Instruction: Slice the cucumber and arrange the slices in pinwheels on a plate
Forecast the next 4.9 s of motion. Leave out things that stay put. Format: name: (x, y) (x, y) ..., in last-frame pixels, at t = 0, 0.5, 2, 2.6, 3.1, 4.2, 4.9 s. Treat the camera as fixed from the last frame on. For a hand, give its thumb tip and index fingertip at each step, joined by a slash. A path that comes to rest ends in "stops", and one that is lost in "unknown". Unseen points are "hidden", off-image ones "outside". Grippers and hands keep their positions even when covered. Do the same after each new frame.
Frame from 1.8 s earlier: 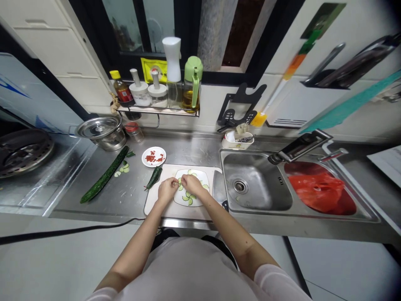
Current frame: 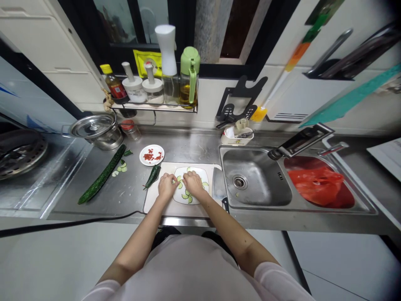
left hand: (178, 181)/(175, 181) (178, 181)/(180, 182) (178, 180)/(179, 182) (178, 180)/(177, 179) (179, 180)/(178, 181) (168, 192)/(167, 187) (169, 192)/(167, 185)
right hand: (183, 179)/(184, 179) (184, 182)/(184, 181) (187, 181)/(186, 183) (199, 180)/(197, 180) (209, 182)/(207, 183) (204, 171)/(202, 171) (155, 153)/(153, 154)

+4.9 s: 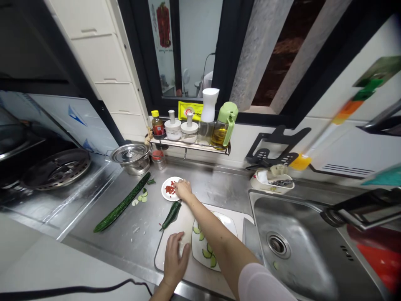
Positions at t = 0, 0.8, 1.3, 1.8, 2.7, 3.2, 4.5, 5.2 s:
small round white plate of chopped chili: (172, 189) (172, 189) (173, 189) (177, 188) (187, 189) stops
small red chili piece: hidden (180, 187) (203, 201) (214, 206) (220, 207) (216, 208) (215, 221) (214, 223)
left hand: (186, 243)/(184, 233) (176, 225)/(176, 220) (163, 196)/(160, 193) (168, 194)/(166, 191) (176, 195)/(176, 191) (213, 208)/(213, 212) (198, 225)/(198, 220) (207, 227)/(213, 222)
right hand: (176, 188)/(174, 189) (178, 184)/(178, 186) (203, 196)/(204, 198) (216, 203)/(215, 204) (221, 205)/(220, 207) (217, 208)/(216, 208) (216, 220)/(215, 222) (215, 219)/(214, 221)

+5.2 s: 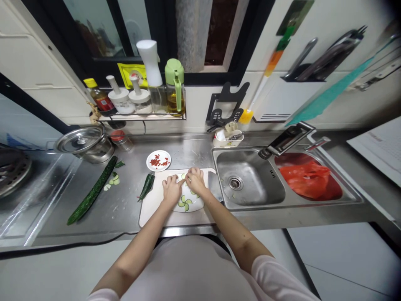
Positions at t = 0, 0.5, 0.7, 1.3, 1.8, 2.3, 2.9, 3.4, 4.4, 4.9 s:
small red chili piece: hidden hidden hidden hidden hidden (152, 159) (159, 158) (185, 170) (185, 180) (193, 188)
left hand: (180, 185)/(185, 180) (181, 185)/(185, 181) (181, 185)/(185, 180) (144, 162)/(143, 160) (151, 159)/(154, 158) (151, 160)/(153, 160) (160, 155)/(159, 156) (185, 172)/(182, 171) (186, 180)/(183, 179) (191, 188)/(191, 187)
right hand: (187, 177)/(186, 179) (187, 178)/(186, 178) (187, 177)/(186, 178) (201, 181)/(200, 182) (201, 184)/(200, 185) (202, 185)/(201, 186) (199, 179)/(197, 180) (189, 171)/(187, 170) (198, 180)/(197, 182) (198, 189)/(198, 191)

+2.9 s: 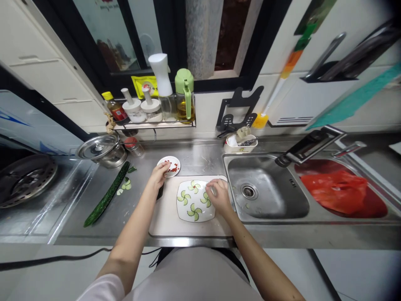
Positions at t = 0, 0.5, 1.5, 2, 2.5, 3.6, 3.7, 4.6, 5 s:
small red chili piece: (169, 166) (195, 180) (195, 190) (203, 198) (206, 200) stops
left hand: (170, 163)/(169, 163) (195, 182)/(192, 181) (196, 190)/(193, 188) (201, 198)/(201, 197) (205, 199)/(204, 198) (205, 199)/(205, 198) (205, 199)/(204, 198) (164, 173)/(164, 173) (165, 174)/(166, 173)
right hand: (209, 189)/(208, 190) (199, 181)/(197, 180) (209, 190)/(208, 192) (209, 199)/(209, 201) (208, 199)/(209, 201) (211, 198)/(209, 198) (212, 198)/(211, 197) (215, 203)/(214, 203) (217, 203)/(215, 203)

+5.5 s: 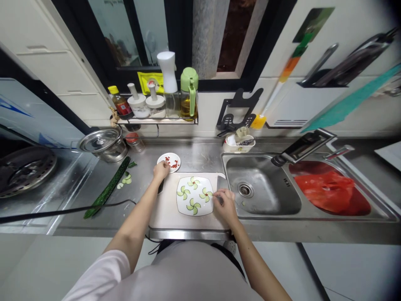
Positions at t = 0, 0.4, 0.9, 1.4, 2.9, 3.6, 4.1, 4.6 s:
small red chili piece: (168, 165) (193, 195) (194, 199) (193, 199) (192, 204) stops
left hand: (169, 166)/(169, 167) (195, 195)/(194, 194) (196, 198)/(195, 195) (196, 200)/(195, 195) (190, 204)/(190, 204) (188, 203)/(189, 203) (188, 204)/(190, 203) (184, 196)/(184, 195)
right hand: (215, 196)/(213, 196) (202, 199)/(200, 199) (196, 203)/(194, 204) (195, 201)/(195, 203) (195, 204)/(195, 206) (196, 203)/(196, 204) (193, 202)/(194, 205) (196, 200)/(196, 201)

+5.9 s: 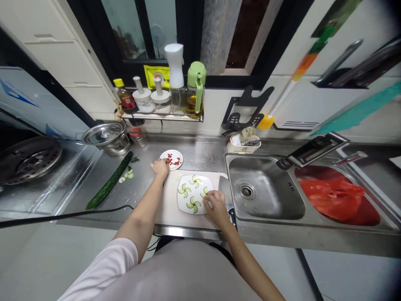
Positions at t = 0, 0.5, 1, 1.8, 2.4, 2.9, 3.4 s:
small red chili piece: hidden (167, 161) (166, 161) (181, 176) (189, 191) (188, 192) (184, 190)
left hand: (167, 163)/(168, 163) (167, 162)/(167, 163) (166, 159)/(164, 161) (181, 174)/(181, 174) (189, 192)/(187, 192) (187, 193)/(186, 191) (178, 190)/(178, 189)
right hand: (206, 199)/(204, 201) (207, 200)/(205, 201) (205, 200)/(203, 202) (197, 186)/(195, 186) (191, 192)/(189, 192) (190, 194)/(188, 195) (186, 190)/(186, 192)

